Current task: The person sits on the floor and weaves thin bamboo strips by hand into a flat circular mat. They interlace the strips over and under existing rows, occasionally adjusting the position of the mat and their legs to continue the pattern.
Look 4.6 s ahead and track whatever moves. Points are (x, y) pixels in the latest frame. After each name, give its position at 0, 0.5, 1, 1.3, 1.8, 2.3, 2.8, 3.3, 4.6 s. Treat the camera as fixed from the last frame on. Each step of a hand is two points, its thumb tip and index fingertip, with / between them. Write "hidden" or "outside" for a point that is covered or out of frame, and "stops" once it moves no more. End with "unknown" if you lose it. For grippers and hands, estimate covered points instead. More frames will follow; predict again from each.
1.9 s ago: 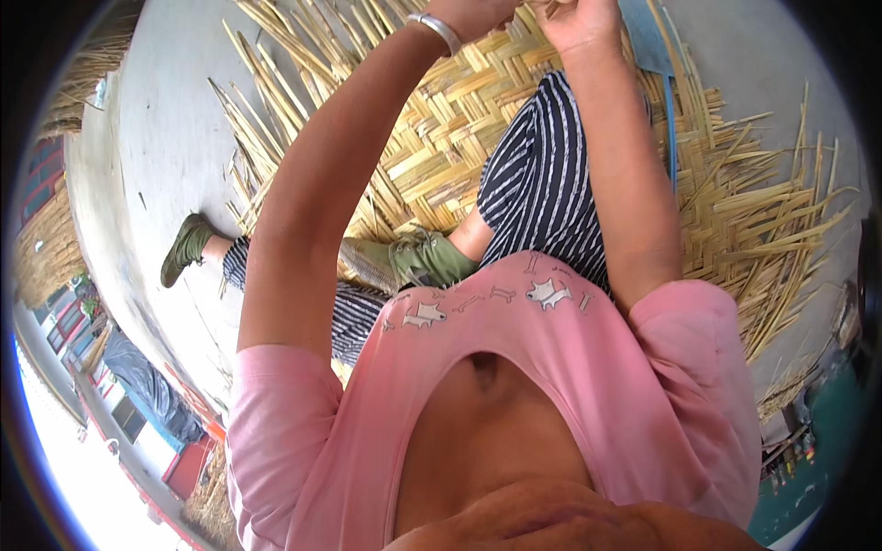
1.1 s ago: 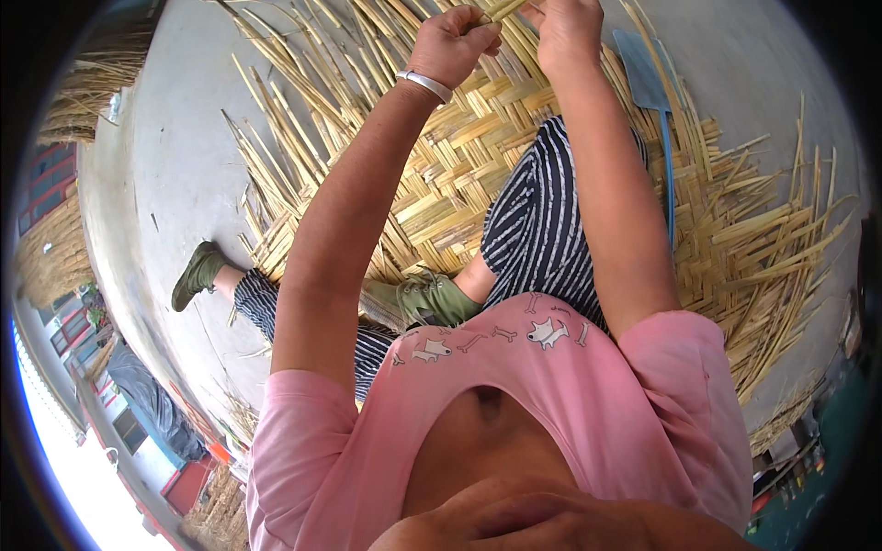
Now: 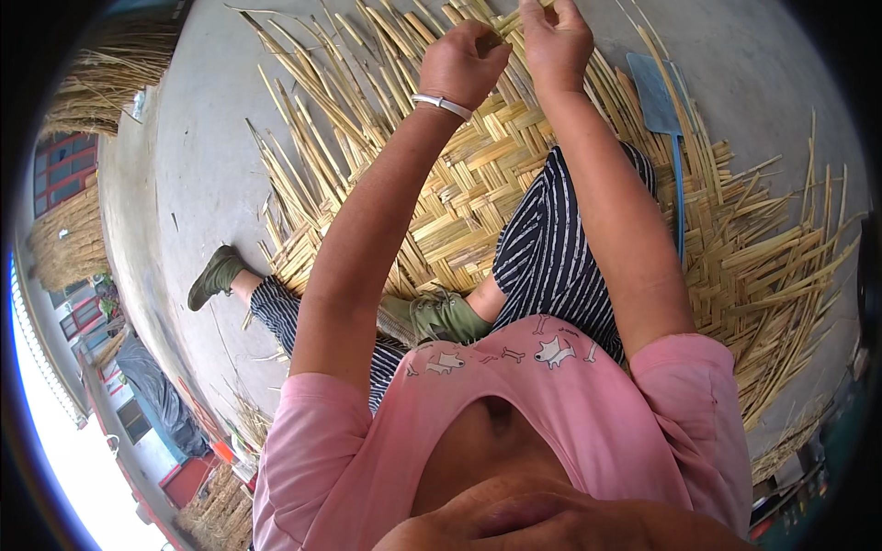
left hand: (509, 48)/(487, 38) (513, 53)/(500, 39) (505, 47)/(496, 49) (504, 49)/(497, 45) (492, 43)/(492, 37) (499, 37)/(493, 33) (510, 53)/(509, 45) (506, 46)/(507, 42) (461, 2)/(458, 4)
right hand: (525, 0)/(534, 14) (526, 1)/(533, 15) outside/(526, 9) outside/(527, 6) outside/(534, 0) (563, 13)/(547, 19) (568, 11)/(560, 22) (565, 13)/(559, 25) (599, 55)/(588, 65)

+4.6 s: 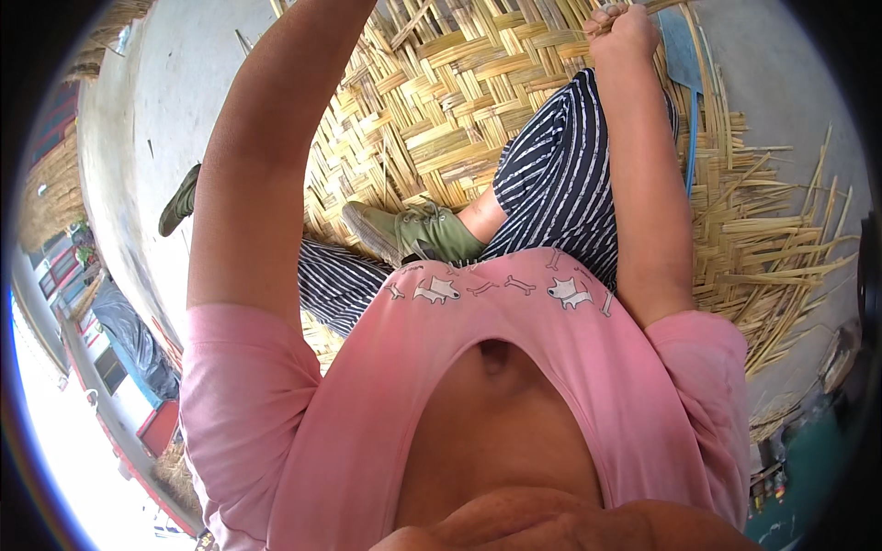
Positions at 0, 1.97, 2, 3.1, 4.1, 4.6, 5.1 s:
thin flat bamboo strip: hidden (413, 1) (414, 1) (417, 7) (446, 17) (450, 45) (453, 47)
left hand: outside (416, 13)/(410, 16) (417, 13)/(410, 16) (415, 11)/(413, 19) (419, 54)/(396, 33) (433, 68)/(417, 45) (431, 68)/(415, 46)
right hand: (627, 2)/(615, 7) outside outside outside outside (496, 1)/outside (505, 16)/(524, 9)

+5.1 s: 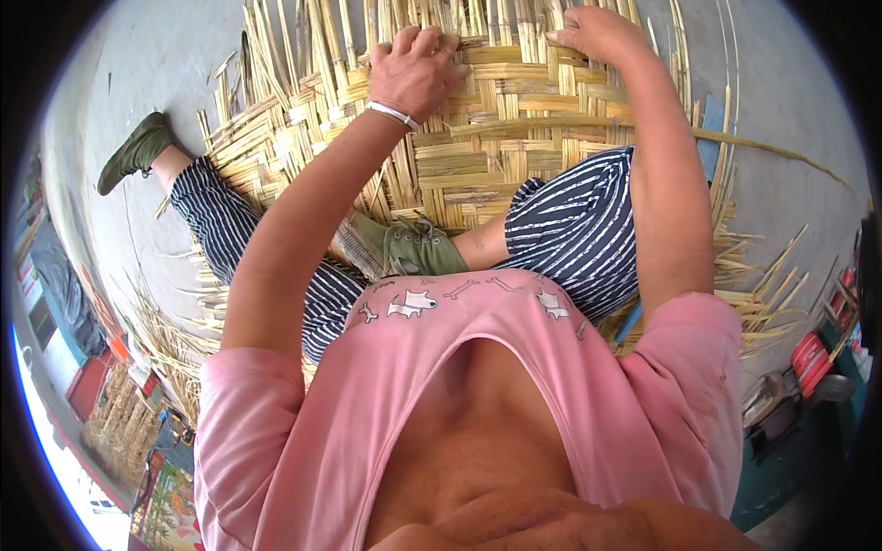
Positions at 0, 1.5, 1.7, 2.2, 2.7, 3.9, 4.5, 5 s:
thin flat bamboo strip: (499, 55) (570, 52) (570, 52) (570, 52) (570, 52) hidden hidden hidden
long tapered bamboo strip: (599, 123) (599, 123) (599, 123) (599, 123) (599, 123) (465, 138) (302, 188) (210, 218)
left hand: (461, 67)/(451, 36) (551, 15)/(541, 5) (552, 17)/(541, 6) (537, 39)/(543, 27) (551, 68)/(550, 44) (486, 131)/(477, 110) (399, 143)/(377, 109) (313, 26)/(324, 26)
right hand: (563, 41)/(582, 40) outside outside outside outside (557, 48)/(544, 36) (431, 88)/(415, 83) (459, 2)/outside

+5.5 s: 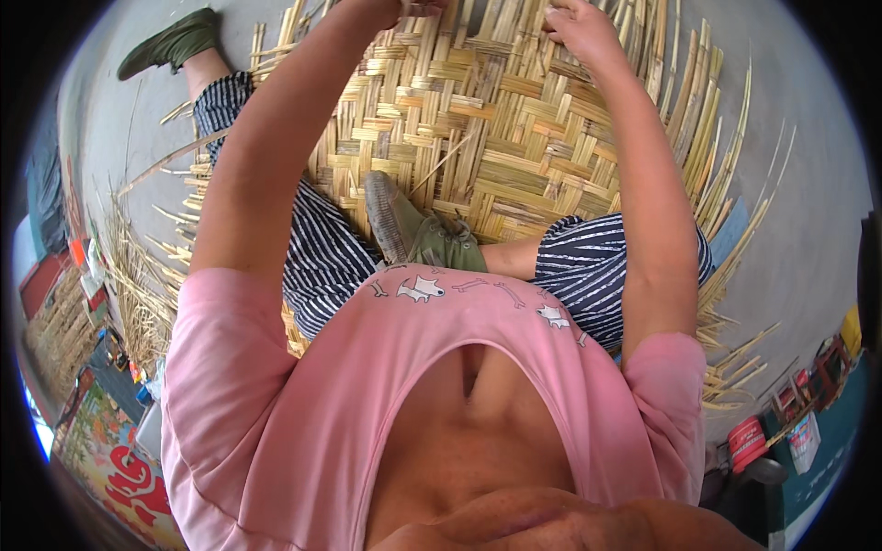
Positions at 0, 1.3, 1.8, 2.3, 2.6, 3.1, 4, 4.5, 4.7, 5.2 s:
long tapered bamboo strip: (207, 139) (207, 139) (207, 139) (376, 44) outside (450, 27) (570, 52) (577, 39) (565, 27) (546, 27)
left hand: outside outside outside outside outside (403, 17)/(391, 21) (546, 49)/(548, 40) (562, 43)/(542, 40) (556, 33)/(541, 26) (554, 28)/(540, 31)
right hand: (551, 18)/(554, 4) outside outside outside outside (609, 58)/(606, 53) (662, 85)/(661, 76) (631, 49)/(626, 37) (604, 36)/(612, 20) (582, 29)/(595, 32)

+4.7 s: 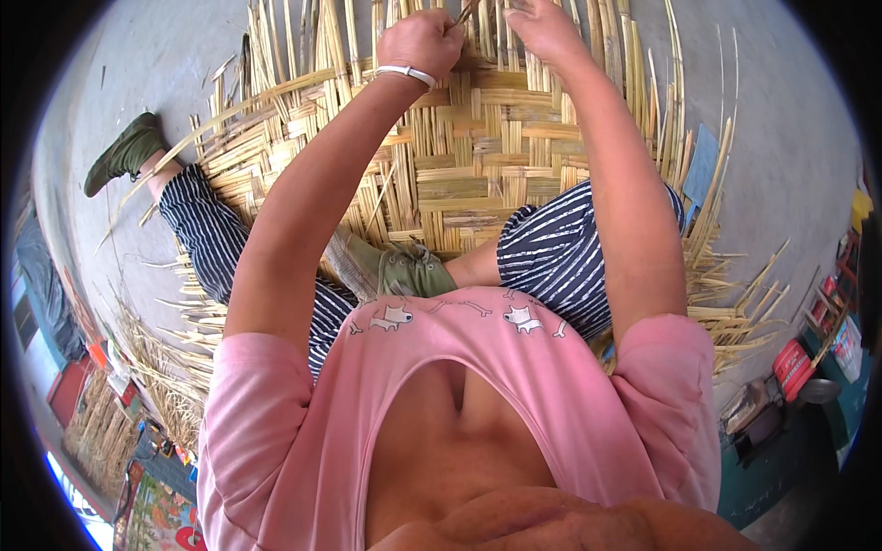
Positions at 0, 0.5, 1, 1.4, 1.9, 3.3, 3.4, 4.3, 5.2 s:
long tapered bamboo strip: (458, 22) (441, 30) (432, 36) (433, 46) (466, 40) (439, 54) (437, 54) (285, 80) (245, 104)
left hand: (458, 30)/(445, 28) (453, 26)/(443, 34) (452, 27)/(443, 34) (453, 27)/(444, 33) (461, 44)/(460, 46) (425, 56)/(417, 37) (426, 57)/(417, 38) (263, 90)/(256, 95) (202, 146)/(195, 146)
right hand: (509, 14)/outside (484, 16)/(500, 14) (499, 24)/(505, 17) (500, 24)/(505, 18) (546, 22)/(547, 16) (484, 97)/(493, 91) (484, 98)/(494, 92) (490, 83)/(513, 85) (499, 81)/(522, 86)

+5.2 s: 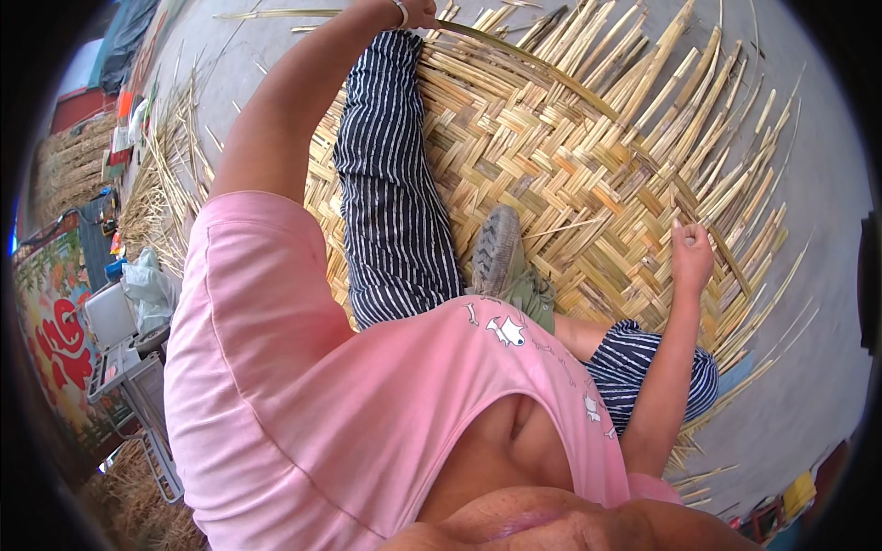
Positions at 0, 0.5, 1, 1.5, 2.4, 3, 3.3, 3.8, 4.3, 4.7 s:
long tapered bamboo strip: (475, 36) (482, 36) (490, 48) (485, 39) (316, 132) (387, 116) (426, 50) (442, 19) (597, 126) (638, 89)
left hand: (428, 30)/(418, 23) (430, 41)/(429, 37) (447, 40)/(443, 43) (419, 36)/(413, 39) (420, 50)/(418, 48) (424, 63)/(433, 53) (415, 56)/(425, 43) (407, 5)/outside (572, 106)/(549, 101) (622, 84)/(605, 79)
right hand: (674, 221)/(680, 236) (675, 224)/(681, 241) (675, 225)/(682, 243) (673, 220)/(680, 233) (432, 42)/(450, 38) (450, 58)/(457, 52) (433, 67)/(433, 59) (398, 88)/(426, 42) (692, 164)/(677, 158) (729, 181)/(716, 171)

